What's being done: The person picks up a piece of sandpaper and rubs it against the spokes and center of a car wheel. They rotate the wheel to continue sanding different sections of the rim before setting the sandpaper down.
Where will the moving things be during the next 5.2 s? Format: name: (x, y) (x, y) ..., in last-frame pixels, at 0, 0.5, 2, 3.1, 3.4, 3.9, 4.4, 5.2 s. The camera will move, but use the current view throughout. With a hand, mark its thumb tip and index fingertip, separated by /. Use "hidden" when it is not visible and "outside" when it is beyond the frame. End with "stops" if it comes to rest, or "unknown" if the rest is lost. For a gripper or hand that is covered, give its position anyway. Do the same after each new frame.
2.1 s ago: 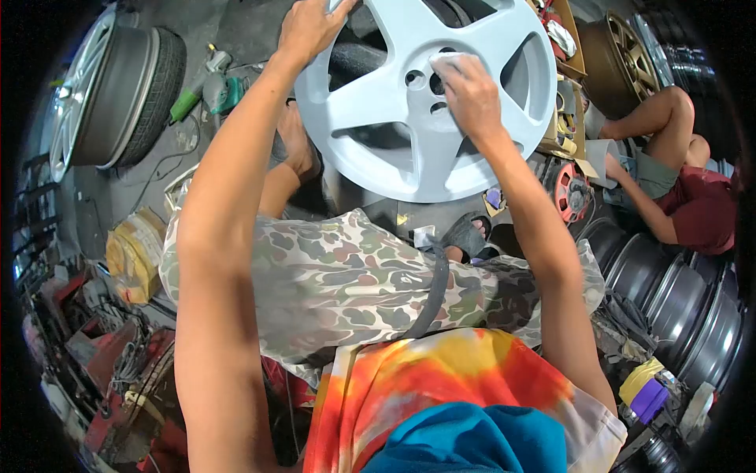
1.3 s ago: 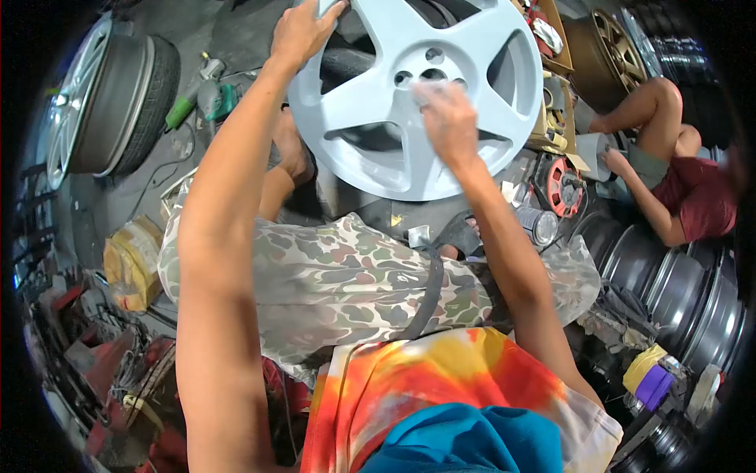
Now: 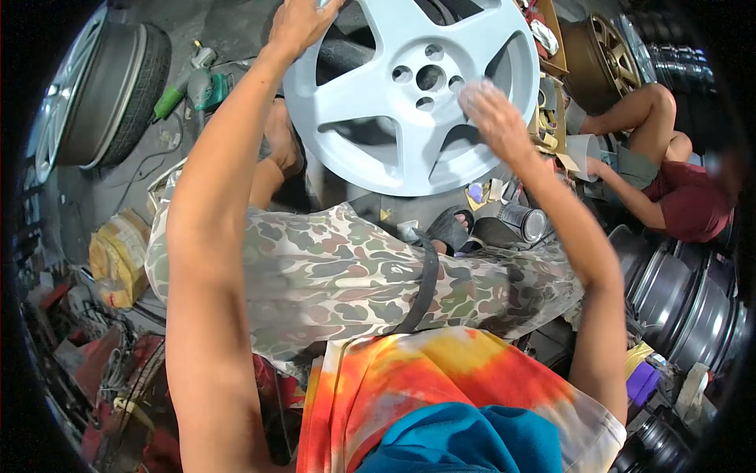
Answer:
light gray five-spoke car wheel: (413, 73) (413, 73) (413, 73) (413, 73) (413, 73) (418, 75) (438, 84) (482, 128)
small purple sandpaper piece: (472, 92) (450, 122) (561, 200) (553, 176) (537, 161) (512, 106) (488, 146) (569, 129)
left hand: outside outside (513, 24)/outside (289, 175)/(325, 145) (239, 83)/(231, 52) (295, 83)/(275, 82) outside (568, 81)/(537, 36)
right hand: (474, 111)/(458, 95) (462, 136)/(440, 122) (562, 189)/(557, 197) (554, 177)/(554, 176) (538, 162)/(539, 156) (513, 109)/(517, 98) (490, 139)/(484, 157) (561, 140)/(569, 130)

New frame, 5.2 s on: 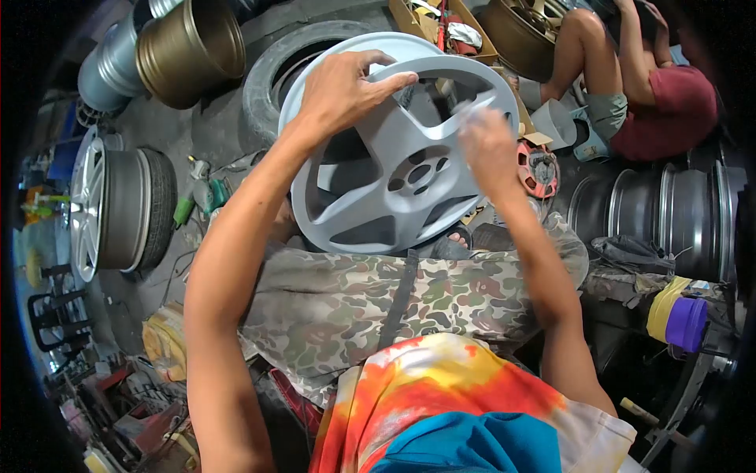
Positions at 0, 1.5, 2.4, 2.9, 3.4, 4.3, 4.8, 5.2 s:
light gray five-spoke car wheel: (399, 151) (391, 144) (393, 142) (396, 144) (383, 144) (375, 155) (392, 156) (396, 152)
small purple sandpaper piece: (469, 111) (461, 91) (430, 126) (468, 83) (412, 120) (382, 151) (332, 132) (335, 125)
left hand: (414, 80)/(387, 60) (402, 71)/(373, 60) (394, 78)/(369, 68) (386, 76)/(360, 68) (370, 77)/(347, 68) (295, 90)/(310, 105) (309, 79)/(323, 99) (323, 82)/(322, 92)
right hand: (467, 124)/(470, 112) (465, 99)/(460, 84) (437, 135)/(433, 122) (474, 97)/(470, 71) (415, 130)/(416, 126) (381, 165)/(378, 152) (332, 151)/(330, 129) (334, 143)/(334, 124)

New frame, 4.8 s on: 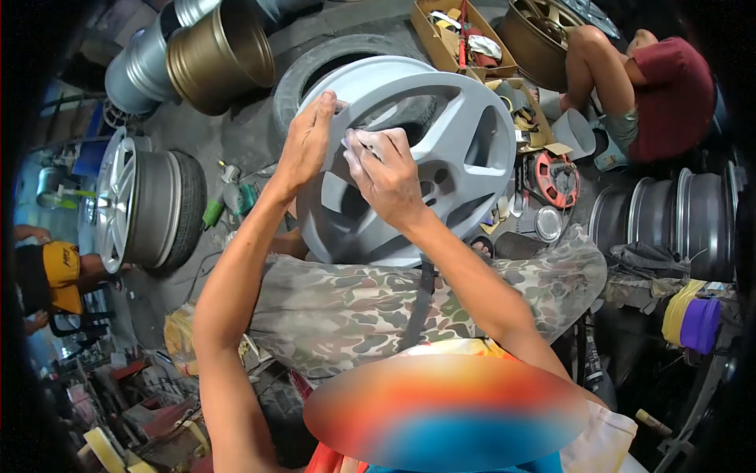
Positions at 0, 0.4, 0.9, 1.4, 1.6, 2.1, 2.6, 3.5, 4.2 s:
small purple sandpaper piece: (351, 141) (353, 134) (433, 136) (466, 213) (465, 209) (450, 196) (457, 152) (404, 144) (427, 160)
left hand: (328, 90)/(343, 109) (342, 93)/(343, 103) (388, 102)/(383, 80) (379, 117)/(362, 94) (357, 198)/(340, 174) (369, 108)/(350, 95) (421, 106)/(421, 81) (381, 92)/(390, 91) (376, 94)/(385, 89)
right hand: (352, 159)/(349, 138) (353, 151)/(353, 132) (437, 143)/(437, 138) (465, 204)/(460, 214) (458, 205)/(458, 217) (456, 193)/(440, 201) (453, 158)/(458, 152) (404, 158)/(408, 164) (421, 173)/(422, 168)

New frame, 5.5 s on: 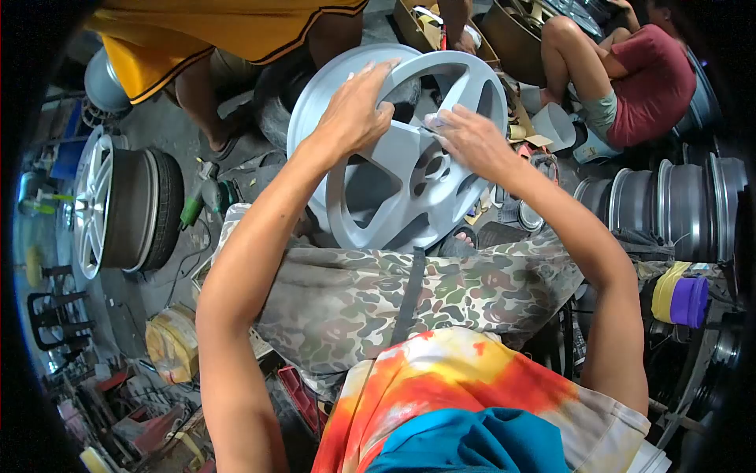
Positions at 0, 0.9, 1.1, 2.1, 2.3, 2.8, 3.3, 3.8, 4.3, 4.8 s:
light gray five-spoke car wheel: (399, 147) (409, 144) (408, 143) (409, 140) (412, 142) (401, 148) (402, 155) (376, 163) (374, 157) (370, 156)
small purple sandpaper piece: (432, 122) (448, 99) (428, 124) (455, 101) (441, 129) (462, 209) (458, 200) (451, 177) (401, 150) (348, 166)
left hand: (381, 96)/(396, 52) (379, 96)/(389, 60) (385, 91)/(394, 57) (409, 80)/(406, 57) (417, 76)/(411, 65) (359, 57)/(362, 55) (290, 134)/(295, 157) (298, 82)/(290, 98) (306, 75)/(289, 86) (297, 82)/(280, 96)
right hand: (441, 137)/(432, 125) (461, 115)/(446, 92) (425, 140)/(422, 130) (460, 118)/(456, 108) (440, 140)/(440, 152) (463, 200)/(462, 206) (457, 194)/(451, 205) (461, 174)/(447, 179) (407, 160)/(403, 154) (348, 182)/(350, 176)

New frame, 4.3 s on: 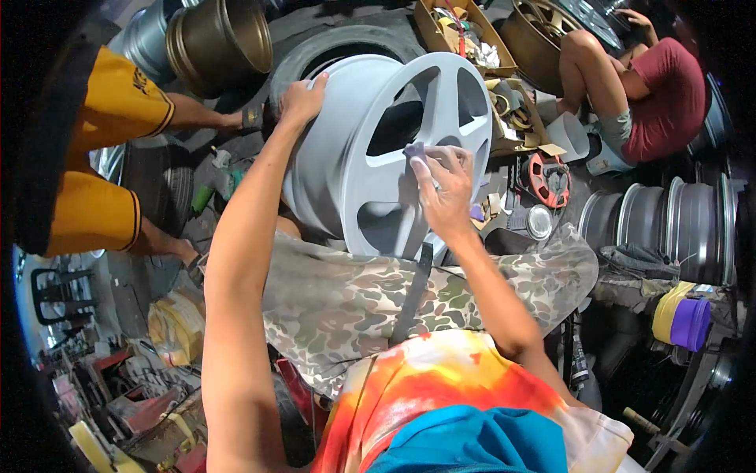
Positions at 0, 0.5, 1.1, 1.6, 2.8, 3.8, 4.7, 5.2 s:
small purple sandpaper piece: (415, 151) (360, 164) (398, 146) (384, 153) (412, 128) (437, 81) (494, 171) (424, 147)
left hand: (325, 71)/(307, 81) (315, 78)/(297, 90) (318, 81)/(304, 91) (386, 68)/(386, 71) (372, 94)/(387, 61) (387, 102)/(398, 66) (404, 95)/(403, 68) (388, 117)/(396, 77)
right hand: (419, 161)/(416, 155) (360, 179)/(362, 174) (402, 149)/(399, 156) (387, 167)/(384, 164) (422, 148)/(404, 135) (443, 99)/(433, 79) (482, 162)/(478, 166) (435, 160)/(426, 142)

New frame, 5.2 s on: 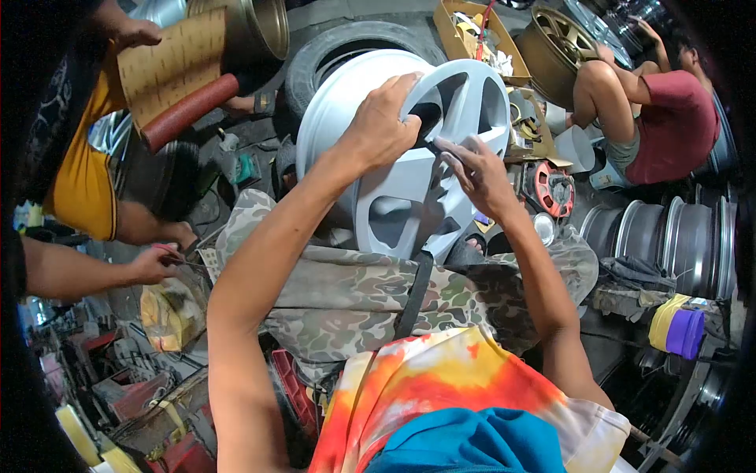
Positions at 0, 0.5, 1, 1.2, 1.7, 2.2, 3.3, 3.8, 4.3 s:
light gray five-spoke car wheel: (405, 154) (415, 151) (426, 135) (432, 136) (412, 144) (437, 139) (416, 142) stops
small purple sandpaper piece: (439, 144) (432, 147) (505, 199) (484, 200) (467, 217) (443, 150) (411, 140) (438, 140) (408, 152)
left hand: (409, 111)/(419, 73) (445, 87)/(441, 73) (487, 60)/(474, 46) (459, 103)/(414, 104) (425, 76)/(400, 73) (481, 94)/(440, 86) (441, 72)/(437, 60) (439, 76)/(435, 60) (442, 79)/(438, 64)
right hand: (450, 157)/(442, 140) (437, 156)/(432, 150) (509, 186)/(500, 194) (482, 191)/(474, 202) (458, 202)/(441, 213) (430, 156)/(428, 146) (405, 140)/(404, 145) (441, 143)/(439, 138) (414, 160)/(405, 153)

